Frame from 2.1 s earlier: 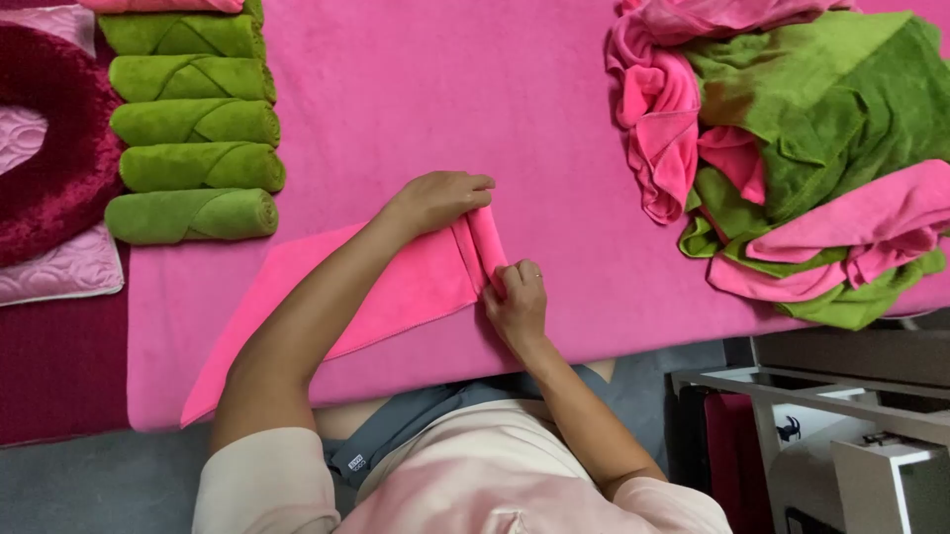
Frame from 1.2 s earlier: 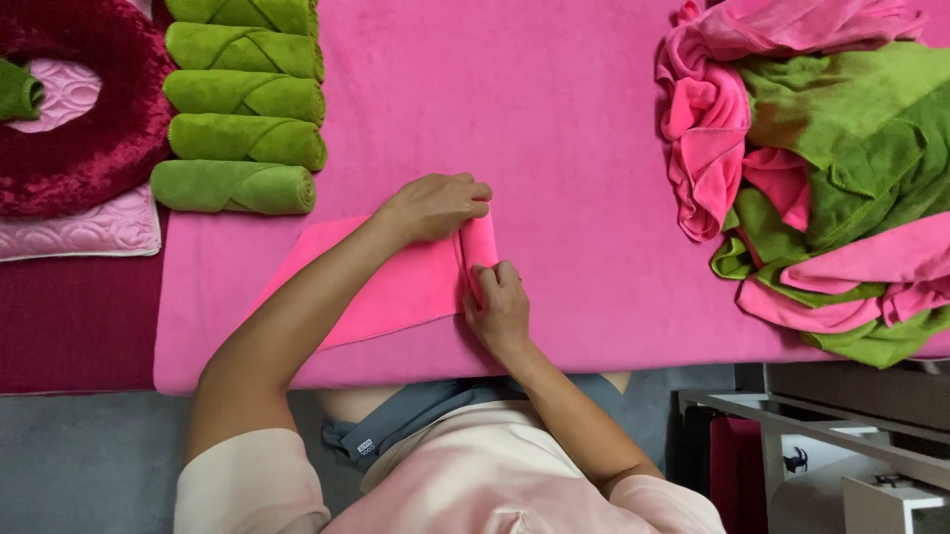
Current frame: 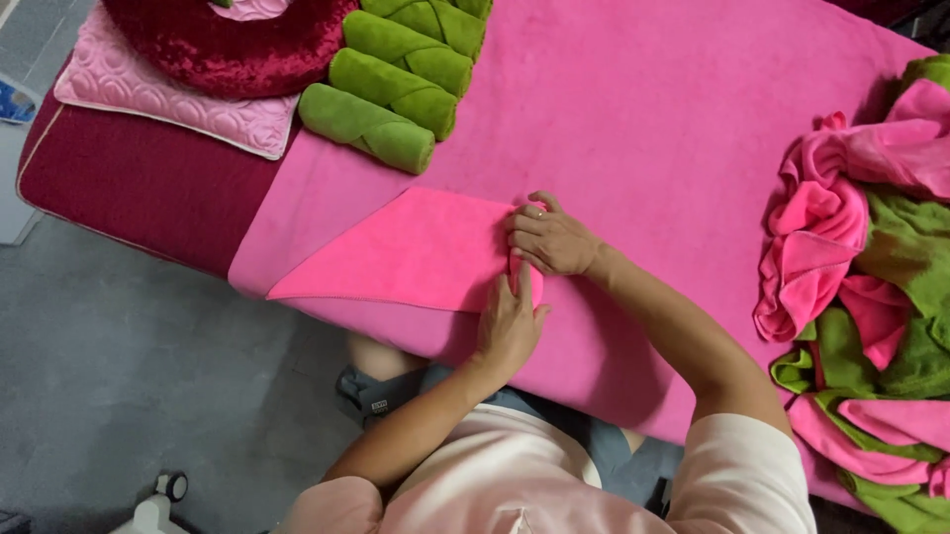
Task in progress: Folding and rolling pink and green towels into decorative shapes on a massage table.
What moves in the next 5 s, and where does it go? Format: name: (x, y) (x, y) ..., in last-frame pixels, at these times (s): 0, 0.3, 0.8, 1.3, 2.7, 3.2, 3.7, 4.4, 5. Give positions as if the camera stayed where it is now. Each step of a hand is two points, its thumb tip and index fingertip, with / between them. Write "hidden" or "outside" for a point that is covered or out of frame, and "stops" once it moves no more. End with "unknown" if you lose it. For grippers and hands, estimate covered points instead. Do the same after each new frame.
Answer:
bright pink towel: (438, 252) (421, 252) (418, 252) (414, 253) (400, 253) (399, 249) (388, 240) (342, 230) (485, 264)
left hand: (547, 309)/(522, 265) (516, 303)/(502, 279) (516, 307)/(483, 293) (477, 303)/(457, 283) (455, 290)/(424, 265) (407, 278)/(387, 257) (401, 271)/(376, 258) (367, 272)/(331, 260) (460, 319)/(467, 265)
right hand: (509, 254)/(509, 243) (479, 247)/(497, 239) (470, 277)/(482, 263) (458, 274)/(470, 258) (405, 241)/(396, 226) (431, 262)/(400, 243) (400, 259)/(377, 245) (336, 202)/(327, 181) (489, 316)/(492, 281)

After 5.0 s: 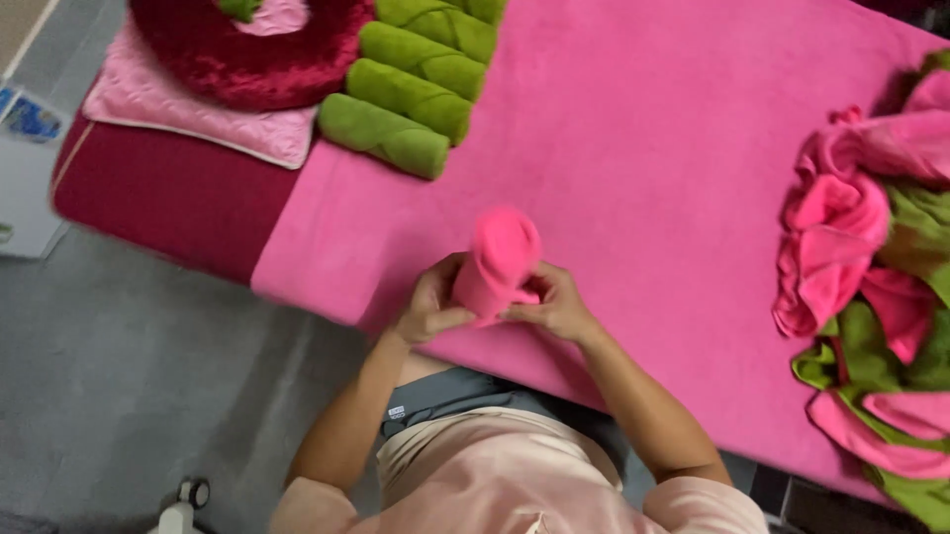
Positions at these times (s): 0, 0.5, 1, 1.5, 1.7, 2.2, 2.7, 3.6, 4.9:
bright pink towel: (497, 264) (563, 325) (556, 316) (552, 287) (533, 271) (530, 274) (527, 284) (533, 297) (519, 287)
left hand: (473, 319)/(479, 266) (531, 296)/(567, 314) (544, 290)/(578, 305) (527, 312)/(564, 288) (513, 298)/(553, 278) (534, 298)/(553, 284) (565, 298)/(583, 285) (556, 294)/(568, 292) (560, 284)/(570, 289)
right hand: (502, 316)/(504, 282) (579, 293)/(579, 278) (587, 303)/(590, 297) (589, 309)/(596, 297) (579, 308)/(584, 303) (567, 332)/(580, 307) (569, 318)/(572, 308) (577, 307)/(580, 296) (569, 288)/(572, 284)

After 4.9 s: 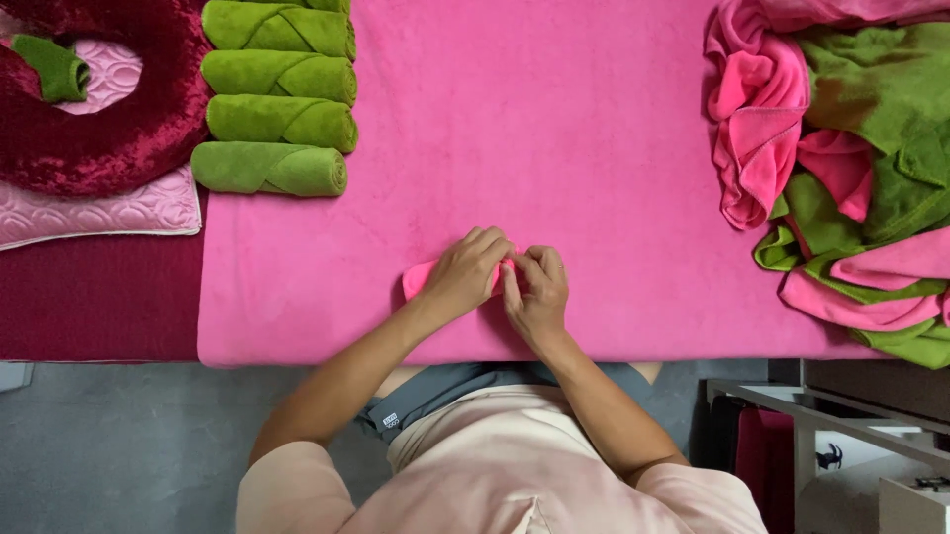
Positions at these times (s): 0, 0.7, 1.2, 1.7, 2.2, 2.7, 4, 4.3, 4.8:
bright pink towel: (457, 279) (462, 276) (498, 249) (496, 233) (497, 261) (493, 212) (506, 261) (483, 241) outside
left hand: (496, 262)/(507, 264) (496, 285)/(501, 233) (484, 266)/(438, 198) (489, 252)/(485, 205) (493, 308)/(491, 253) (486, 202)/(477, 166) (505, 281)/(484, 232) (482, 267)/(500, 217) (255, 8)/outside
right hand: (506, 263)/(508, 258) (502, 261)/(498, 284) (527, 285)/(535, 233) (499, 240)/(505, 204) (491, 298)/(510, 243) (485, 187)/(501, 160) (601, 223)/(567, 208) (628, 213)/(603, 204) (603, 213)/(585, 214)

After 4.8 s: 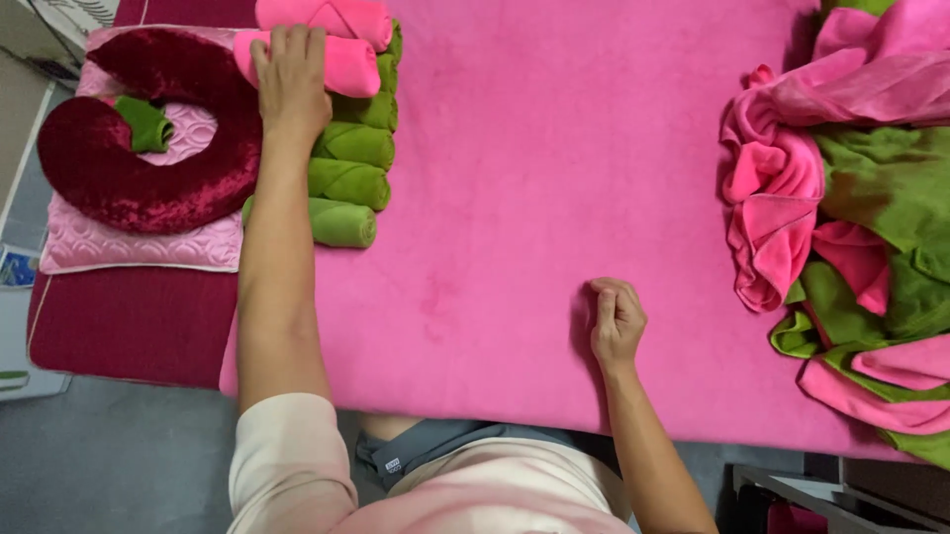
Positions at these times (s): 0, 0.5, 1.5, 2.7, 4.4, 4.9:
green towel: (883, 178) (883, 178) outside (509, 316) (503, 341) (603, 198)
left hand: (312, 90)/(321, 34) (336, 111)/(332, 30) (491, 289)/(487, 253) (446, 279)/(408, 253) (396, 441)/(406, 456) (362, 191)/(397, 139)
right hand: (609, 288)/(592, 287) (597, 291)/(587, 291) (899, 222)/(895, 234) (598, 348)/(613, 321) (639, 414)/(617, 389) (800, 116)/(771, 124)

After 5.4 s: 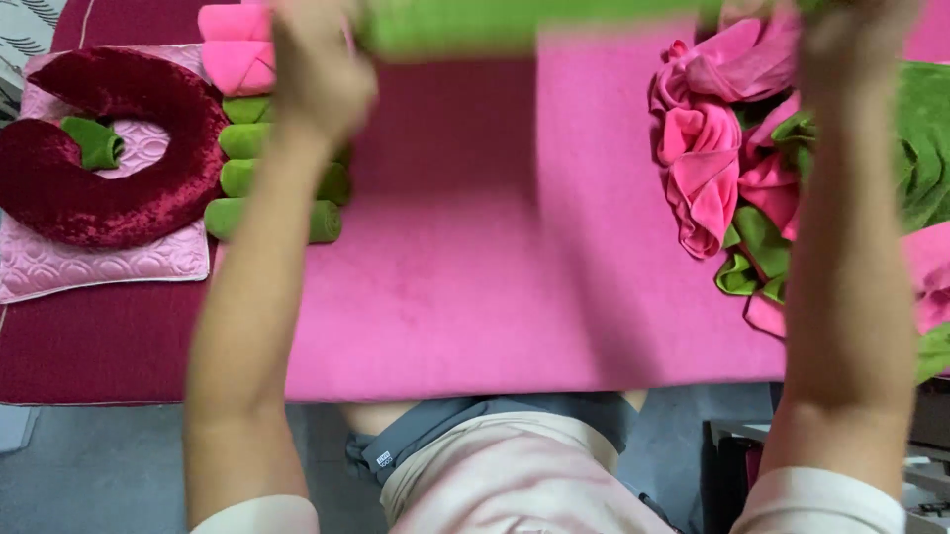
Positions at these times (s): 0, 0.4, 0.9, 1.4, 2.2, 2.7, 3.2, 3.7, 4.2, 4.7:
green towel: (549, 21) (502, 141) (504, 170) (498, 161) (492, 156) (489, 164) (496, 158) (501, 143) stops
left hand: (363, 88)/(412, 47) (422, 283)/(447, 270) (441, 364)/(436, 346) (482, 279)/(446, 233) (432, 104)/(405, 89) (396, 96)/(387, 92) (452, 133)/(417, 109) (452, 209)/(409, 176) (419, 208)/(406, 216) (477, 300)/(452, 254)
right hand: (799, 39)/(747, 24) (609, 259)/(600, 254) (596, 329)/(595, 320) (561, 245)/(577, 211) (517, 120)/(529, 92) (511, 126)/(523, 97) (548, 98)/(570, 74) (557, 144)/(586, 116) (547, 188)/(571, 155) (534, 269)/(551, 225)

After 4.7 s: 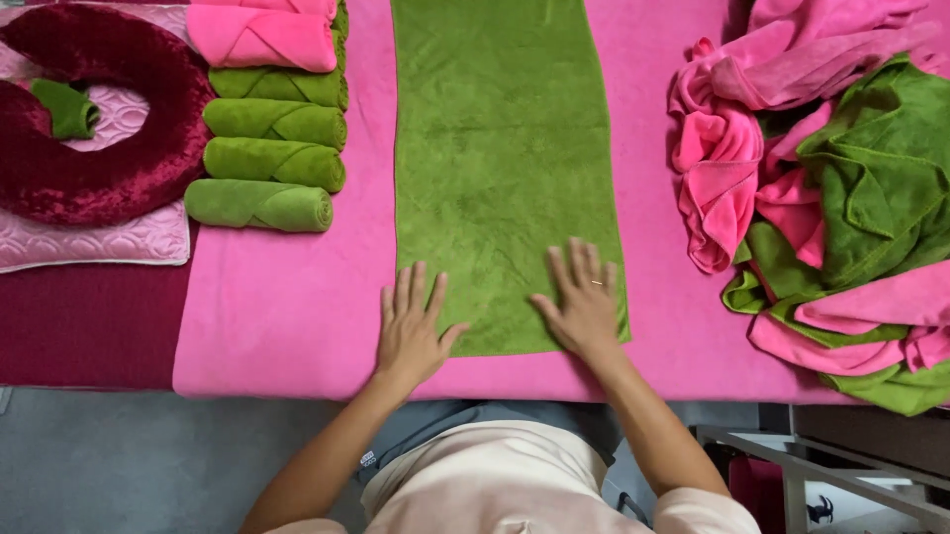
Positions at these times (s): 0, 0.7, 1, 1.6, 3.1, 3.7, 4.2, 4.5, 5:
green towel: (505, 163) (505, 170) (503, 171) (483, 143) (484, 131) stops
left hand: (468, 328)/(444, 276) (401, 367)/(407, 362) (430, 367)/(422, 364) (416, 354)/(411, 353) (398, 358)/(396, 364) (394, 358)/(394, 358) (398, 362)/(399, 361) (395, 358)/(396, 363) (393, 360)/(391, 359)
right hand: (531, 297)/(552, 250) (630, 342)/(623, 339) (628, 348)/(621, 339) (609, 202)/(604, 206) (586, 139)/(585, 131) (452, 152)/(450, 146) (400, 133)/(399, 129) (400, 130)/(400, 129) (497, 135)/(504, 129)

